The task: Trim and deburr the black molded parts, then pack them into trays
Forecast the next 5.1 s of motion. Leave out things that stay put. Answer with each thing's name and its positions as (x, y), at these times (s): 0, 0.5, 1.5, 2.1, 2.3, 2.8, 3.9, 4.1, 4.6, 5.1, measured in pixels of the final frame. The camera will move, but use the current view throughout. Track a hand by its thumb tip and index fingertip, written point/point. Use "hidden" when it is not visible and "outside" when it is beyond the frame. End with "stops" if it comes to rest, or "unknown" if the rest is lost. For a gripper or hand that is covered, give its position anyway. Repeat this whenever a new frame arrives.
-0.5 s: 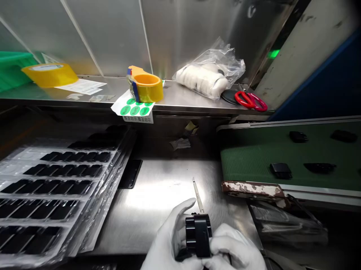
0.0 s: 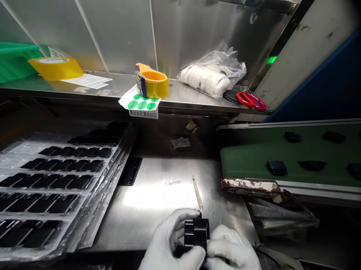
black molded plastic part: (196, 234) (193, 244) (193, 256) (192, 241) (192, 241) (194, 236) (195, 238) (194, 239) (195, 237) (197, 262)
left hand: (207, 258)/(199, 215) (200, 250)/(201, 243) outside (200, 252)/(196, 242) (199, 253)/(198, 241) (210, 261)/(195, 212) (200, 263)/(197, 228) (203, 258)/(198, 233) (193, 249)/(196, 219) (189, 243)/(201, 261)

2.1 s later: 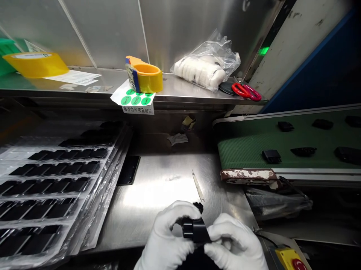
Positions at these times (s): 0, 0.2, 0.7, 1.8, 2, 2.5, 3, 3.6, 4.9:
black molded plastic part: (195, 230) (195, 231) (197, 225) (198, 228) (196, 228) (198, 227) (201, 249) (208, 266) outside
left hand: (204, 240)/(200, 231) (203, 241)/(201, 230) (214, 247)/(196, 203) (204, 250)/(200, 218) (207, 245)/(200, 223) (197, 238)/(198, 209) (193, 233)/(205, 248) (199, 255)/outside outside/(223, 256)
right hand: (204, 249)/(203, 242) (200, 249)/(203, 245) (202, 245)/(204, 248) (209, 240)/(202, 244) (208, 237)/(205, 242) (204, 231)/(211, 244) outside/(203, 223) outside/(202, 224) outside

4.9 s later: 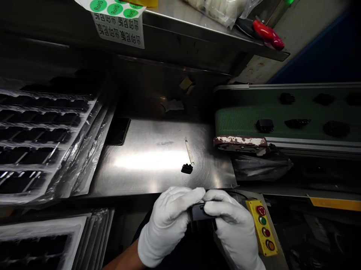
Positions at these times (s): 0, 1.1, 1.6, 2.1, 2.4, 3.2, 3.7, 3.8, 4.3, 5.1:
black molded plastic part: (201, 212) outside hidden hidden hidden hidden hidden hidden hidden hidden
black molded plastic part: (187, 169) (187, 169) (187, 169) (176, 173) (178, 199) (182, 213) (178, 210) (178, 210) (183, 211) (187, 206)
left hand: (197, 210)/(208, 193) outside unknown
right hand: (203, 213)/(203, 215) (104, 187)/(106, 181) (184, 175)/(185, 173) (174, 176)/(174, 173) (179, 215)/(174, 195) (185, 238)/(190, 197) (182, 231)/(191, 197) (183, 232)/(192, 196) (195, 220)/(196, 194) (204, 203)/(198, 202)

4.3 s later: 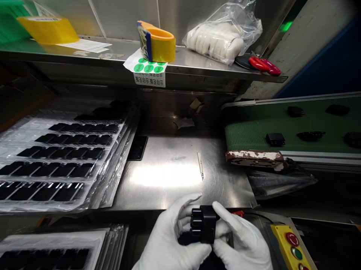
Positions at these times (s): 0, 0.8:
black molded plastic part: (203, 224) (207, 218)
left hand: (208, 247)/(200, 199) (207, 219)/(212, 199)
right hand: (215, 234)/(214, 205) (222, 215)/(216, 215)

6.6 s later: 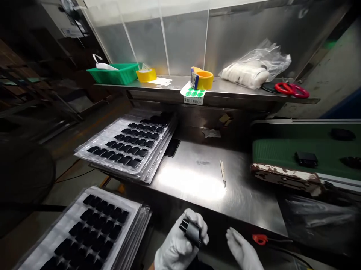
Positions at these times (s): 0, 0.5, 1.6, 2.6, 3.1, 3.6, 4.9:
black molded plastic part: (191, 231) (180, 185) (187, 201) (193, 200) (194, 193) (193, 195) (189, 193)
left hand: (189, 254)/(194, 225) (181, 194)/(182, 183) (178, 198)/(192, 208) (199, 206)/(198, 196) (195, 207)/(194, 180) (194, 204)/(197, 190) (190, 192)/(191, 193)
right hand: (227, 221)/(224, 221) (182, 197)/(188, 181) (178, 224)/(191, 180) (193, 209)/(197, 208) (192, 206)/(197, 207) (199, 206)/(198, 208) (192, 209)/(195, 203)

